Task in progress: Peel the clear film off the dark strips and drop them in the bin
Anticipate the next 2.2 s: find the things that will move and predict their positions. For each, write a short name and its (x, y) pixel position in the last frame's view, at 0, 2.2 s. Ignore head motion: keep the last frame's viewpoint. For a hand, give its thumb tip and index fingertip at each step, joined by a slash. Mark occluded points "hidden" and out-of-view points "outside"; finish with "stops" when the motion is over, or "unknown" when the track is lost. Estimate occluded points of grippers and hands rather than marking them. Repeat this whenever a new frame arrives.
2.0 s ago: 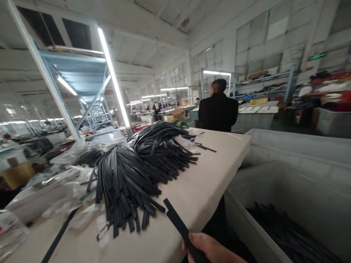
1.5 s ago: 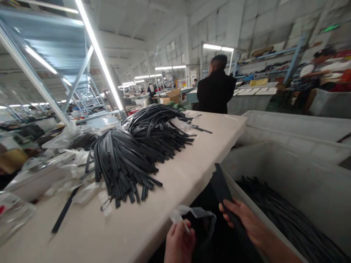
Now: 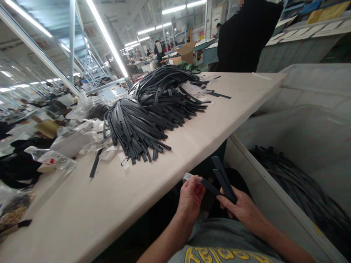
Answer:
bunch of dark strips: (224, 183) (209, 186)
left hand: (195, 176)/(196, 178) (201, 180)/(205, 185)
right hand: (217, 194)/(220, 198) (209, 192)/(211, 199)

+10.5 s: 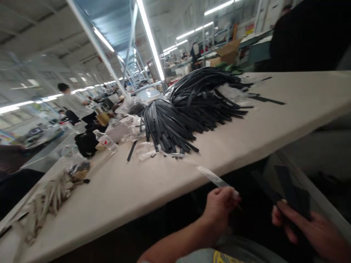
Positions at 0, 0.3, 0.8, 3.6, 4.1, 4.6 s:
bunch of dark strips: (290, 197) (266, 219) (263, 222) hidden hidden (266, 221)
clear film strip: (213, 178) (217, 184) (214, 183) hidden hidden (230, 188)
left hand: (236, 189)/(235, 195) (227, 186)/(227, 190) (225, 186)/(225, 188) unknown
right hand: (281, 208)/(279, 229) (266, 223)/(268, 245) (262, 227)/(264, 246) unknown

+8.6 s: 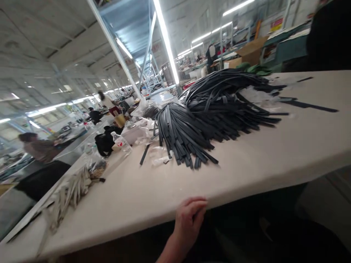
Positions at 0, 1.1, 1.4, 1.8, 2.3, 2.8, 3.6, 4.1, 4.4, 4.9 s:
bunch of dark strips: hidden hidden hidden (268, 184) (271, 157) (250, 145) (252, 163) (247, 174) stops
clear film strip: hidden (180, 124) (259, 159) (246, 176) (243, 158) (228, 159) (238, 175) (241, 189) (245, 191) (244, 188)
left hand: (203, 208)/(208, 204) (176, 113)/(179, 112) (242, 143)/(244, 142) (236, 145)/(240, 144) (199, 134)/(200, 134) (238, 178)/(236, 184) (253, 205)/(241, 207) (248, 193)/(234, 177) (261, 208)/(251, 202) (261, 212)/(256, 219)

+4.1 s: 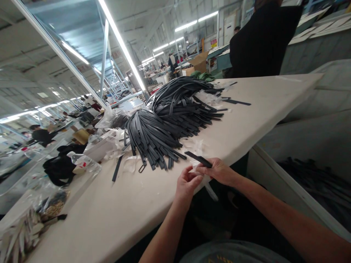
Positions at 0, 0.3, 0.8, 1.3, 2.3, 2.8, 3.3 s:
bunch of dark strips: (203, 161) (203, 161) (204, 160) (230, 193) (216, 192) (211, 188) (201, 187)
clear film strip: (201, 175) (204, 176) (203, 174) (195, 155) (196, 157) (195, 156) (194, 151)
left hand: (204, 177)/(196, 167) (213, 186)/(209, 183) (215, 189)/(215, 195) (197, 165)/(200, 170) (199, 168)/(200, 169) (195, 170)/(194, 173) (188, 173)/(188, 174)
right hand: (197, 168)/(198, 172) (198, 165)/(201, 171) (197, 162)/(204, 169) (225, 196)/(233, 220) (211, 196)/(221, 217) (211, 193)/(211, 208) (211, 196)/(210, 207)

